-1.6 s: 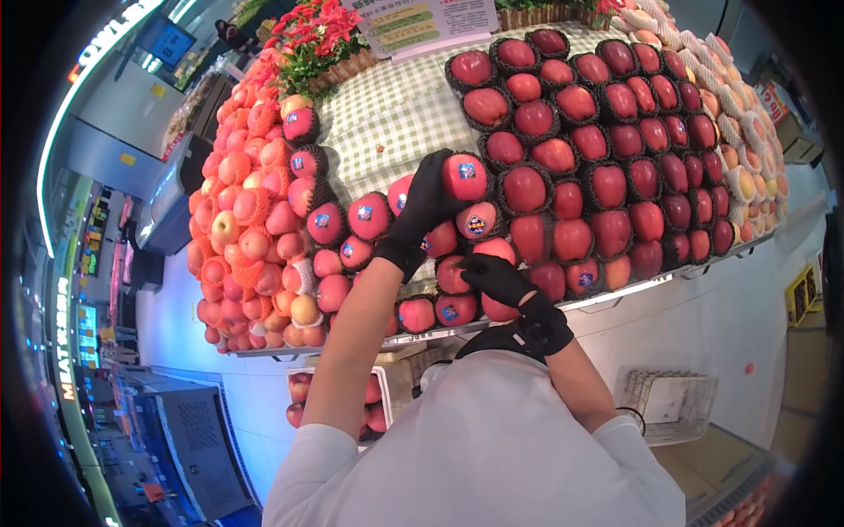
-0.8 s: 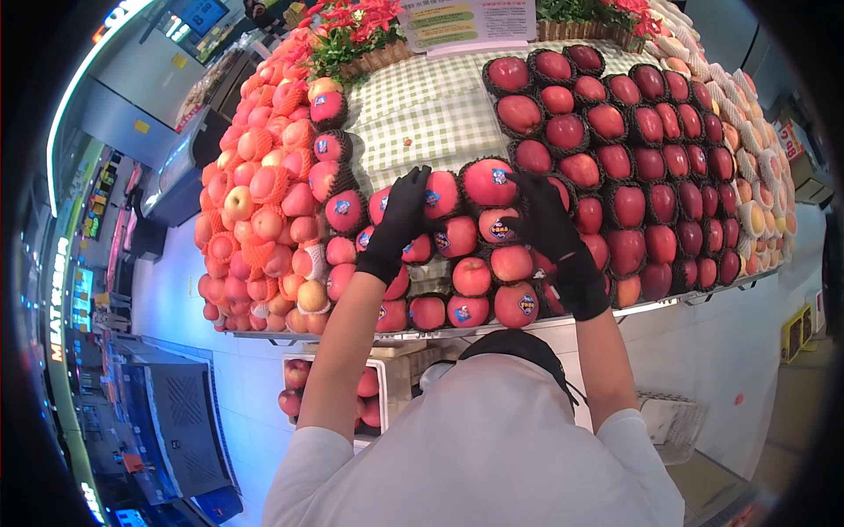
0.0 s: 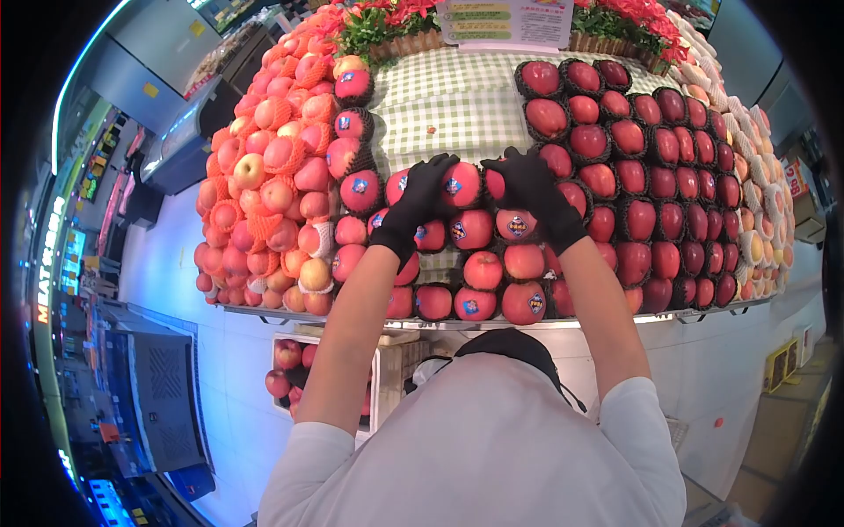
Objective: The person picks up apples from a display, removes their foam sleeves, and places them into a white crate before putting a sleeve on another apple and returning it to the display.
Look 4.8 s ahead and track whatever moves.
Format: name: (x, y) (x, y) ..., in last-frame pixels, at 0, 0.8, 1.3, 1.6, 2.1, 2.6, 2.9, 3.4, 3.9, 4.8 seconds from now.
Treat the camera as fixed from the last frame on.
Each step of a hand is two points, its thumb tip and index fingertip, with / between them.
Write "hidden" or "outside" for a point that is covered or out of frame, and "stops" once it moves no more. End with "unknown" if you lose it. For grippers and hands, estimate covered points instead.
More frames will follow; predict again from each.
left hand: (457, 210)/(457, 158) (415, 217)/(412, 164) (415, 213)/(418, 167) (412, 199)/(396, 175) (413, 277)/(410, 293) (413, 309)/(415, 324) (411, 328)/(417, 332) (384, 358)/(390, 358) (334, 374)/(335, 369) (288, 384)/(287, 380)
right hand: (505, 198)/(487, 161) (512, 188)/(517, 151) (502, 190)/(506, 154) (540, 199)/(544, 190) (558, 257)/(564, 269) (546, 273)/(548, 280) (535, 270)/(542, 281) (498, 276)/(506, 286) (439, 302)/(438, 303) (377, 348)/(371, 350)

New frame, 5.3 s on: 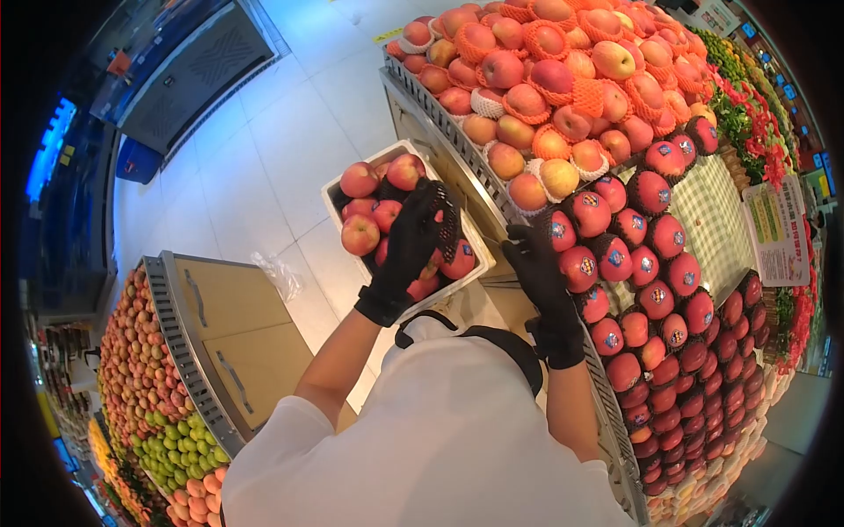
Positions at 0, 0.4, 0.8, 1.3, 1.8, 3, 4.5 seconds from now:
black foam net sleeve: (444, 227) (470, 250) (477, 253) (485, 256) (486, 263) (538, 302) (605, 372)
large red-yellow apple: (360, 235) (360, 235) (360, 235) (359, 233) (362, 229) (485, 246) (617, 345)
left hand: (440, 221)/(442, 192) (454, 251)/(466, 228) (441, 256)/(445, 234) (370, 247)/(336, 219) (387, 245)/(363, 212) (480, 253)/(490, 231) (637, 394)/(637, 356)
right hand: (506, 246)/(509, 235) (497, 238)/(503, 226) (501, 238)/(506, 236) (503, 240)/(507, 236) (507, 248)/(511, 244) (548, 289)/(547, 269) (642, 378)/(639, 364)

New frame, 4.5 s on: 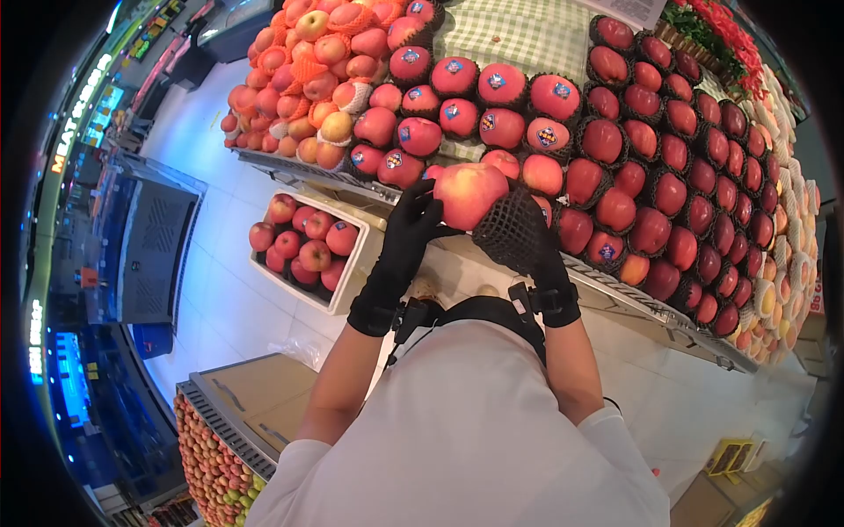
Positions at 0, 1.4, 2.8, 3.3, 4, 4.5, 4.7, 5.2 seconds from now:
black foam net sleeve: (508, 231) (516, 228) (518, 222) (514, 230) (498, 250) (502, 242) (505, 234) (513, 217)
large red-yellow apple: (470, 195) (471, 187) (462, 189) (455, 199) (451, 198) (445, 198) (441, 197) (451, 196)
left hand: (451, 212)/(440, 181) (446, 190)/(450, 167) (441, 206)/(428, 177) (438, 215)/(429, 175) (455, 246)/(429, 166) (455, 245)/(425, 165) (443, 227)/(423, 164) (416, 175)/(455, 193)
right hand: (526, 202)/(504, 192) (529, 201)/(513, 196) (504, 218)/(500, 200) (518, 210)/(507, 200) (491, 214)/(489, 174) (504, 218)/(486, 174) (505, 204)/(486, 175) (502, 205)/(492, 190)

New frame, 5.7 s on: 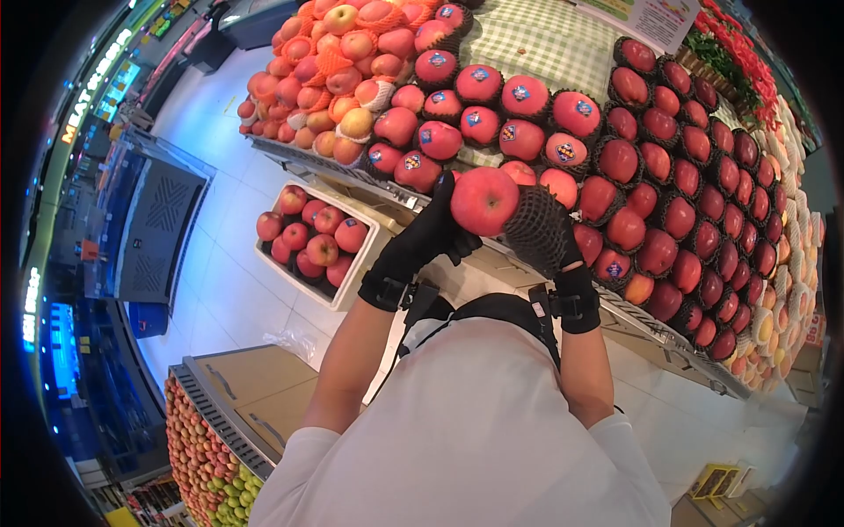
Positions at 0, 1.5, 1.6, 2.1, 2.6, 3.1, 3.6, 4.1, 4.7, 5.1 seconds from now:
black foam net sleeve: (537, 229) (550, 183) (556, 177) (505, 174) (504, 187) (509, 185) (484, 185) (458, 187) (466, 177) (461, 169)
large red-yellow apple: (485, 202) (454, 206) (450, 206) (472, 203) (469, 190) (475, 187) (495, 185) (504, 185) (497, 187) (497, 184)
left hand: (443, 173)/(483, 209) (452, 239)/(447, 196) (444, 238)/(443, 198) (464, 234)/(464, 188) (482, 217)/(465, 177) (489, 210)/(473, 170) (464, 187)/(468, 174) (463, 204)/(461, 162) (462, 197)/(453, 157) (459, 188)/(459, 172)
right hand: (507, 231)/(510, 210) (576, 174)/(579, 174) (580, 172)/(581, 175) (513, 172)/(523, 168) (505, 182)/(511, 158) (484, 212)/(500, 161) (479, 222)/(510, 147) (495, 221)/(515, 152) (480, 214)/(496, 157) (478, 214)/(498, 152)

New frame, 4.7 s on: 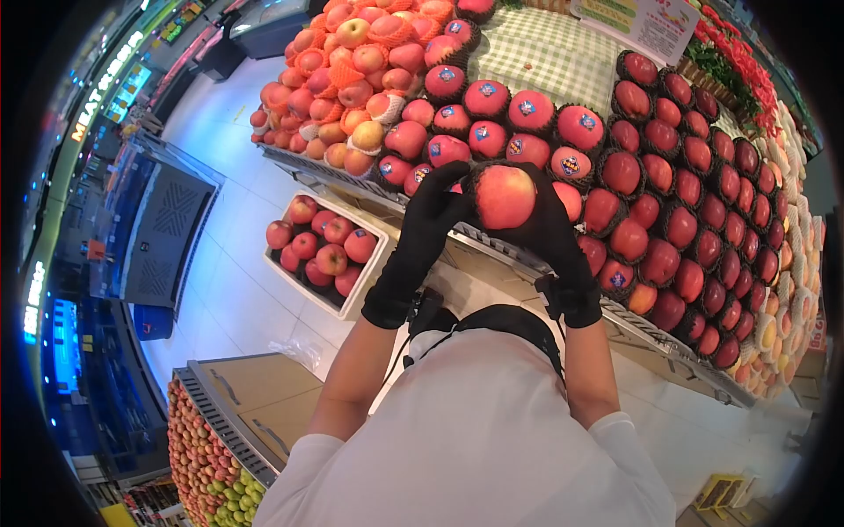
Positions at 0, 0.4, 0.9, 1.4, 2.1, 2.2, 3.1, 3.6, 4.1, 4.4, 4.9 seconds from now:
black foam net sleeve: (475, 188) (469, 181) (483, 162) (485, 161) (487, 165) (486, 164) (499, 170) (497, 174) (494, 175) (494, 177) (495, 183)
large red-yellow apple: (504, 198) (504, 195) (482, 193) (485, 196) (481, 198) (480, 198) (502, 202) (496, 209) (493, 210) (492, 211) (495, 217)
left hand: (470, 208)/(462, 169) (468, 200)/(467, 184) (466, 203)/(467, 177) (468, 211)/(466, 172) (475, 212)/(469, 176) (470, 213)/(468, 178) (487, 215)/(472, 182) (485, 230)/(467, 176) (483, 225)/(474, 183) (485, 223)/(480, 183) (499, 230)/(481, 185)
right hand: (488, 224)/(503, 170) (486, 224)/(505, 164) (490, 223)/(506, 168) (520, 191)/(521, 176) (527, 192)/(530, 173) (524, 192)/(527, 175) (511, 216)/(518, 180) (497, 231)/(520, 176) (514, 206)/(522, 181) (527, 212)/(525, 189) (530, 210)/(530, 192)

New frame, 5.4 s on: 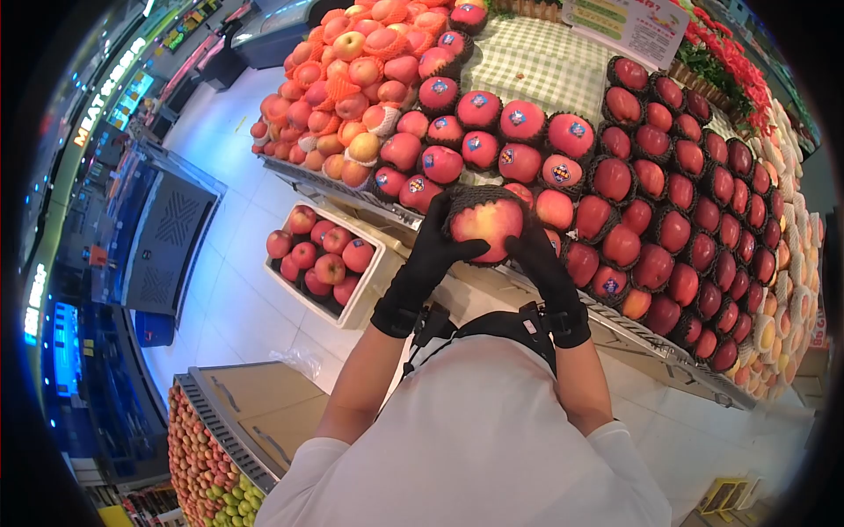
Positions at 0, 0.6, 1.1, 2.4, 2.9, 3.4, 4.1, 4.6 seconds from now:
black foam net sleeve: (485, 195) (495, 197) (513, 189) (514, 182) (430, 159) (428, 169) (427, 164) (440, 155)
large red-yellow apple: (485, 228) (498, 228) (515, 220) (498, 181) (445, 154) (439, 165) (424, 164) (439, 155)
left hand: (481, 247)/(458, 190) (488, 244)/(468, 193) (496, 239)/(473, 187) (497, 218)/(483, 145) (444, 184)/(447, 136) (445, 192)/(450, 146) (419, 190)/(422, 136) (437, 183)/(424, 120)
right hand: (500, 237)/(507, 199) (501, 236)/(517, 195) (528, 216)/(533, 194) (525, 186)/(515, 169) (499, 166)/(501, 150) (482, 171)/(478, 163) (450, 169)/(454, 156) (466, 160)/(460, 148)

